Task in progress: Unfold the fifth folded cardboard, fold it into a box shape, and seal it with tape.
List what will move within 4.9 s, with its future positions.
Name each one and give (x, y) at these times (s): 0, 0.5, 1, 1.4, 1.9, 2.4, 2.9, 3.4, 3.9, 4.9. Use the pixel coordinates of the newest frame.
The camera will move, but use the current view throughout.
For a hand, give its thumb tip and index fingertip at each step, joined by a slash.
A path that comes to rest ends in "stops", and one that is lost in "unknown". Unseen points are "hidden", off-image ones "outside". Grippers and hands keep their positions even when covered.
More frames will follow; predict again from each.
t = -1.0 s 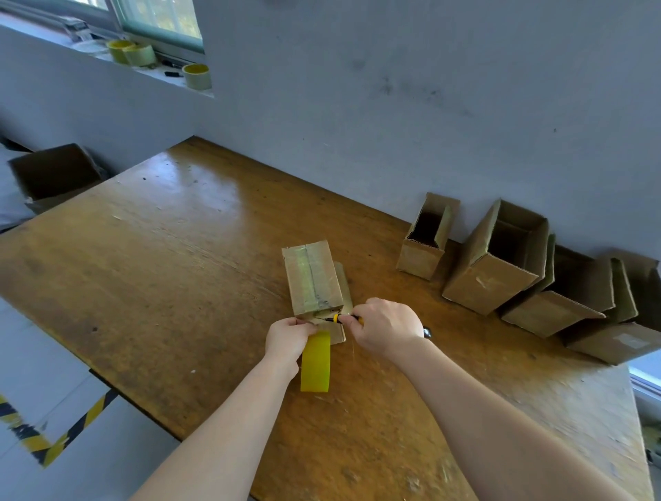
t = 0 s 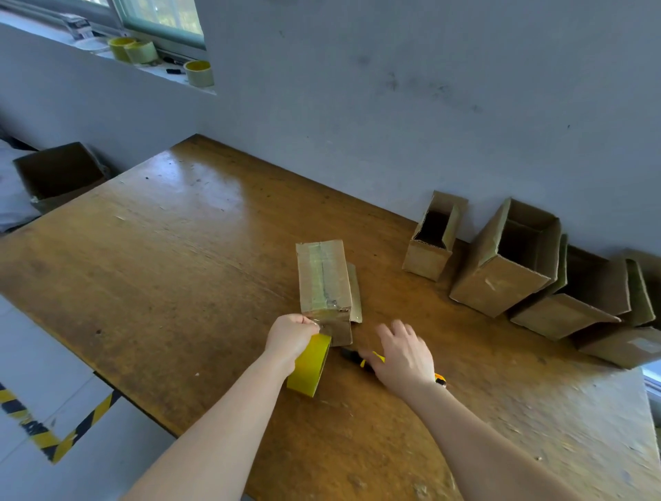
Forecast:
small taped cardboard box: (325, 284) (327, 280) (327, 282) (327, 284) (324, 283) (326, 282) (323, 278) (334, 269) (321, 265) (384, 217)
yellow tape roll: (310, 365) (314, 369) (275, 342) (284, 350) (288, 364) stops
yellow and black utility knife: (393, 368) (372, 363) stops
left hand: (318, 324)/(320, 325) (322, 322)/(324, 322) (313, 323)/(312, 328) (318, 364)/(321, 335) (306, 307)/(295, 284) (315, 306)/(313, 262) (319, 299)/(304, 255) (324, 290)/(303, 263) (310, 269)/(309, 270) (367, 215)/(374, 216)
right hand: (361, 348)/(374, 327) (324, 321)/(321, 285) (328, 299)/(320, 263) (335, 303)/(321, 262) (334, 304)/(324, 269) (335, 310)/(330, 275) (356, 311)/(362, 264) (362, 270)/(370, 264) (309, 287)/(306, 282) (402, 220)/(410, 216)

